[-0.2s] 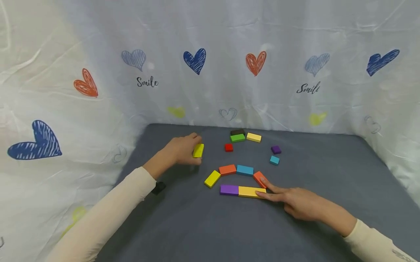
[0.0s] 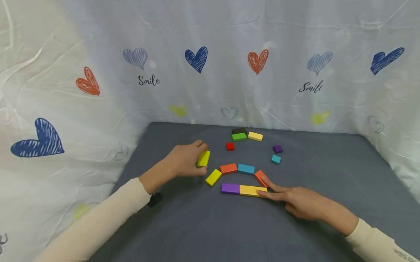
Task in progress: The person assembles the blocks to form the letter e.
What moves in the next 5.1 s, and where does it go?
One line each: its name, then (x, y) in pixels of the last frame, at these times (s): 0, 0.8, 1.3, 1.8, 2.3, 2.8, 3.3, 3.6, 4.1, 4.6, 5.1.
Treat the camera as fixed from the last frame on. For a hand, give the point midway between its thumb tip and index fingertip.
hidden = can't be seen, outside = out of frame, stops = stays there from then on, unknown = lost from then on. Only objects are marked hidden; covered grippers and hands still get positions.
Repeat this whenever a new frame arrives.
lemon yellow rectangular block: (203, 159) (211, 209) (208, 205) (206, 196) (206, 193) (206, 193) (210, 197) stops
left hand: (205, 161) (211, 215) (211, 229) (211, 218) (212, 215) (211, 214) (217, 202) (223, 175) (228, 147) (230, 148) (224, 151)

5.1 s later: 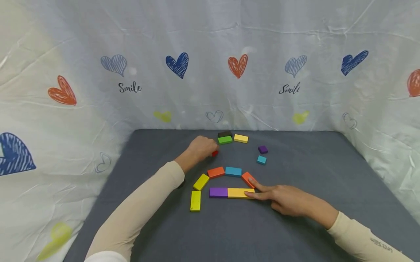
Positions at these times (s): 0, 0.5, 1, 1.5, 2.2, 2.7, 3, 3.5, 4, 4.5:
small red square block: (215, 153) (209, 156) (205, 168) (205, 188) (205, 190) stops
left hand: (211, 154) (209, 157) (206, 171) (206, 189) (206, 191) (206, 192) (206, 192) (210, 191) (204, 170) (213, 152)

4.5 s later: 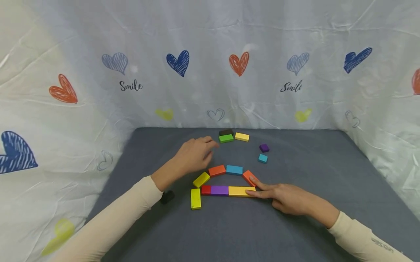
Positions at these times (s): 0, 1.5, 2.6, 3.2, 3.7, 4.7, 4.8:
green rectangular block: (226, 138) hidden (210, 144) (202, 195) (201, 240) (200, 224) (200, 223)
left hand: (214, 150) (227, 140) (214, 140) (205, 197) (203, 243) stops

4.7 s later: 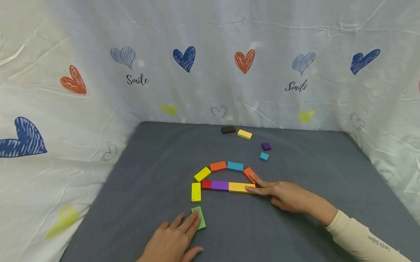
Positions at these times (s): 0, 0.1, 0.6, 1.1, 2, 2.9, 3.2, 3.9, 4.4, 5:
left hand: (202, 237) (202, 235) (202, 231) (202, 230) (203, 230) (204, 191) (209, 167) (221, 133) (227, 129) (233, 130)

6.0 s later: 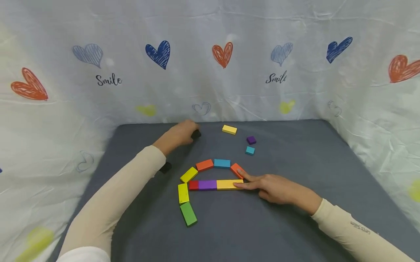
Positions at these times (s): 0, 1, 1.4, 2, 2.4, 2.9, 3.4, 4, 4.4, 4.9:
black rectangular block: (196, 135) (203, 191) (209, 223) (206, 234) (205, 232) (203, 233) stops
left hand: (194, 135) (205, 193) (210, 227) (208, 237) (206, 236) (204, 236) (203, 237) (202, 238) (213, 209) (218, 143)

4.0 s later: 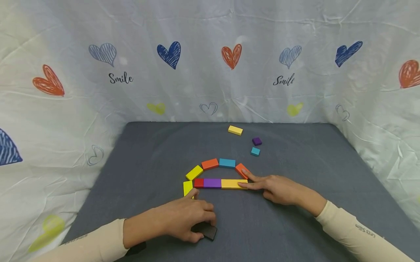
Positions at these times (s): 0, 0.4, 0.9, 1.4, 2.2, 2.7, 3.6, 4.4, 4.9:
pale yellow rectangular block: (235, 130) (235, 130) (235, 130) (235, 130) (239, 131) (231, 134) (216, 130) (222, 167) (228, 208)
left hand: (206, 234) (218, 206) (225, 142) (232, 128) (237, 133) (228, 136) (212, 132) (222, 169) (227, 210)

